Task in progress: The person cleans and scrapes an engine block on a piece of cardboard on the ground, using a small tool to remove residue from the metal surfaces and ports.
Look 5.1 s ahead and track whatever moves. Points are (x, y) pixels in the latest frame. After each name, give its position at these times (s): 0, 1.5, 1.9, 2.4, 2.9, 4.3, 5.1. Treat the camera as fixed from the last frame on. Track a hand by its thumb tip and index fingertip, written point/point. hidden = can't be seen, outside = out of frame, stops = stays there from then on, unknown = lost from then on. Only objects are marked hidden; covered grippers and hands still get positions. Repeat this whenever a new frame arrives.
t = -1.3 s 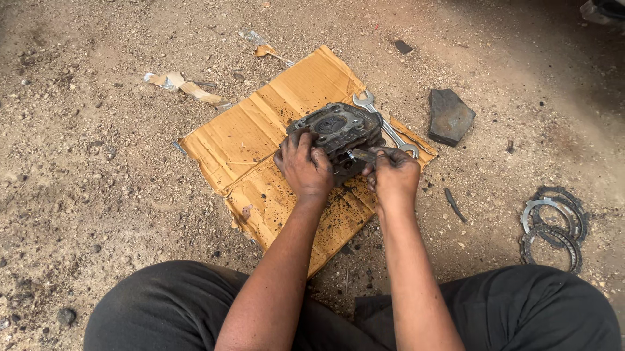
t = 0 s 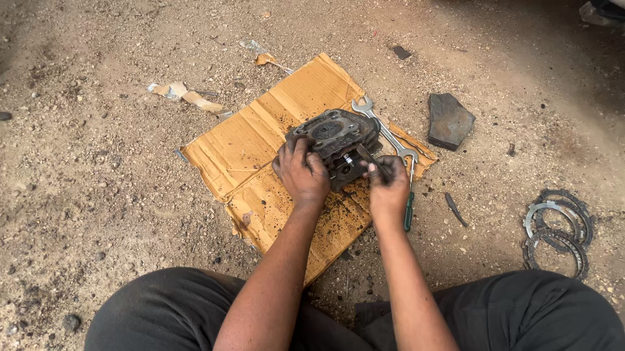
small flat metal scraper blade: (367, 156) (356, 150) (354, 150) (350, 150) (362, 147) (355, 154) (356, 149)
left hand: (314, 156)/(313, 145) (312, 152)/(308, 140) (311, 154)/(309, 143) (310, 149)/(309, 139) (310, 151)/(300, 135) (312, 155)/(310, 143) (309, 153)/(305, 140)
right hand: (372, 166)/(372, 160) (355, 158)/(349, 175) (356, 156)/(352, 177) (351, 157)/(348, 171) (360, 160)/(355, 175) (350, 161)/(345, 181) (361, 156)/(358, 157)

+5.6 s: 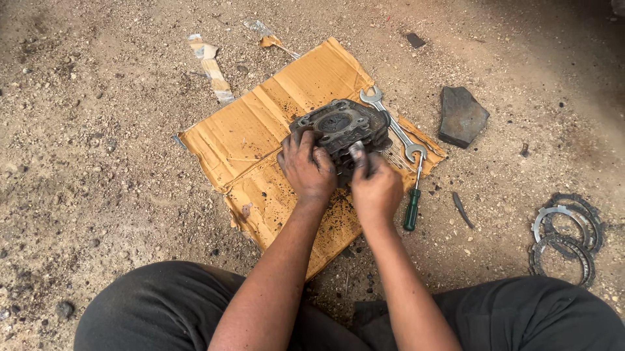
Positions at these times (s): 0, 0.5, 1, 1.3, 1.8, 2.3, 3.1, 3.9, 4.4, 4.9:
dark metal engine cylinder head: (340, 136) (340, 139) (341, 137) (343, 140) (342, 136) (341, 138) (340, 138) (344, 137) (344, 140) (352, 152)
small flat metal scraper blade: (358, 152) (376, 148) (360, 152) (371, 150) (361, 149) (359, 148) (386, 147) (353, 153) (390, 142) (395, 171)
left hand: (322, 150)/(318, 136) (320, 156)/(320, 141) (321, 154)/(319, 138) (323, 153)/(320, 139) (322, 149)/(318, 135) (320, 148)/(314, 133) (321, 156)/(321, 140) (324, 154)/(322, 140) (332, 174)/(327, 149) (319, 166)/(288, 142)
right hand: (363, 157)/(363, 163) (377, 153)/(373, 159) (364, 157)/(359, 159) (372, 154)/(367, 158) (364, 157)/(364, 160) (363, 155)/(368, 155) (387, 151)/(380, 160) (355, 159)/(355, 161) (385, 143)/(391, 149) (398, 175)/(403, 178)

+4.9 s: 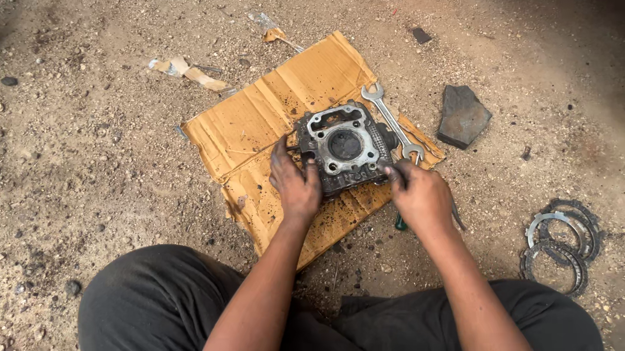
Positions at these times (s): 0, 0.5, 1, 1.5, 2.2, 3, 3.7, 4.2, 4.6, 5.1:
dark metal engine cylinder head: (344, 148) (341, 148) (342, 147) (343, 147) (343, 147) (345, 150) (345, 150) (333, 159) (331, 166) (336, 151)
small flat metal scraper blade: (387, 170) (372, 177) (383, 175) (374, 177) (373, 177) (338, 186) (341, 195) (354, 220) (369, 205) (397, 132)
left hand: (310, 162)/(280, 137) (300, 133)/(305, 147) (301, 132)/(309, 151) (300, 133)/(307, 156) (299, 135)/(308, 155) (299, 137)/(305, 152) (297, 138)/(303, 157) (289, 163)/(287, 173) (300, 147)/(275, 149) (273, 132)/(270, 148)
right hand: (389, 174)/(394, 177) (381, 181)/(382, 185) (384, 177)/(392, 176) (377, 185)/(380, 186) (379, 190)/(384, 178) (345, 195)/(349, 193) (338, 198)/(337, 208) (365, 227)/(360, 224) (379, 199)/(368, 191) (405, 148)/(400, 139)

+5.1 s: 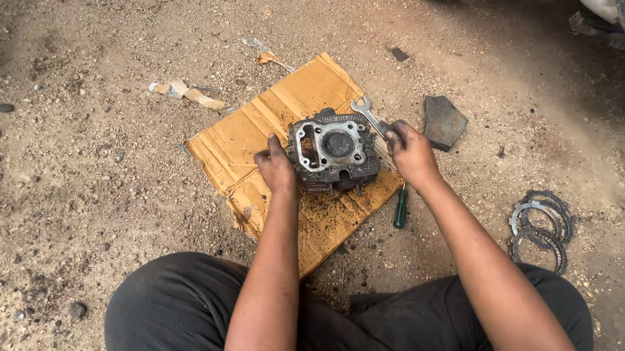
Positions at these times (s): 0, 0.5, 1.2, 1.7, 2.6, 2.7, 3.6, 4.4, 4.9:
small flat metal scraper blade: (386, 131) (381, 160) (378, 165) (376, 153) (374, 164) (374, 172) (402, 140) (368, 196) (401, 145)
left hand: (277, 134)/(272, 151) (328, 132)/(302, 107) (314, 117)/(286, 125) (315, 122)/(283, 130) (314, 118)/(288, 124) (315, 120)/(288, 126) (318, 123)/(291, 127) (322, 120)/(290, 120) (304, 123)/(277, 138)
right hand: (394, 143)/(388, 137) (384, 162)/(384, 166) (381, 166)/(382, 173) (381, 154)/(381, 157) (382, 169)/(382, 168) (377, 175)/(379, 179) (399, 149)/(395, 160) (377, 187)/(375, 183) (400, 145)/(398, 155)

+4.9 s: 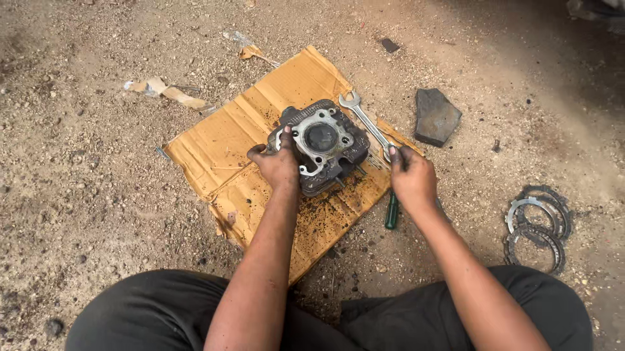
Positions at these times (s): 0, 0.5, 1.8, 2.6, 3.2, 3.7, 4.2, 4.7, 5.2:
small flat metal scraper blade: (393, 152) (369, 147) (369, 170) (349, 170) (348, 164) (344, 172) (344, 168) (350, 175) (338, 193)
left hand: (289, 131)/(262, 146) (287, 132)/(260, 148) (292, 134)/(264, 151) (288, 137)/(266, 157) (289, 138)/(267, 158) (287, 138)/(266, 158) (289, 137)/(266, 158) (288, 137)/(273, 159) (278, 148)/(282, 163)
right hand: (391, 152)/(389, 162) (374, 153)/(372, 155) (377, 174)/(374, 167) (356, 167)/(362, 167) (349, 164)/(359, 169) (350, 173)/(359, 175) (348, 164)/(361, 167) (356, 178)/(364, 177) (343, 193)/(346, 195)

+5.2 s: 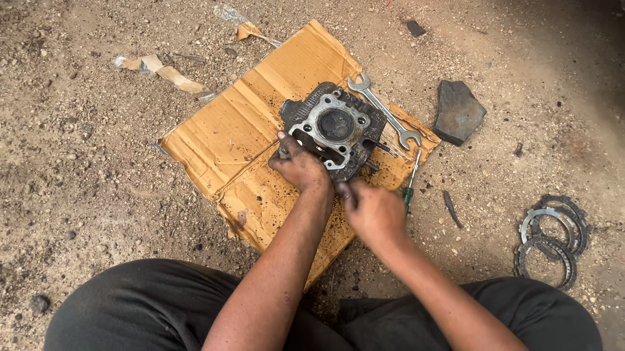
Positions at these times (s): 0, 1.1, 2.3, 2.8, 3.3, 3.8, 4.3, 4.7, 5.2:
small flat metal scraper blade: (343, 188) (368, 147) (338, 182) (344, 174) (405, 134) (378, 139) (363, 138) (365, 150) (366, 151)
left hand: (281, 134)/(284, 149) (277, 134)/(278, 151) (295, 114)/(286, 129) (294, 113)/(285, 123) (313, 109)/(324, 124) (307, 105)/(315, 116) (313, 121)/(323, 125) stops
right hand: (348, 188)/(351, 190) (364, 159)/(368, 166) (342, 176)/(356, 178) (345, 172)/(355, 169) (402, 144)/(396, 142) (386, 150)/(383, 153) (375, 153)/(381, 138) (366, 161)/(367, 154) (376, 162)/(373, 149)

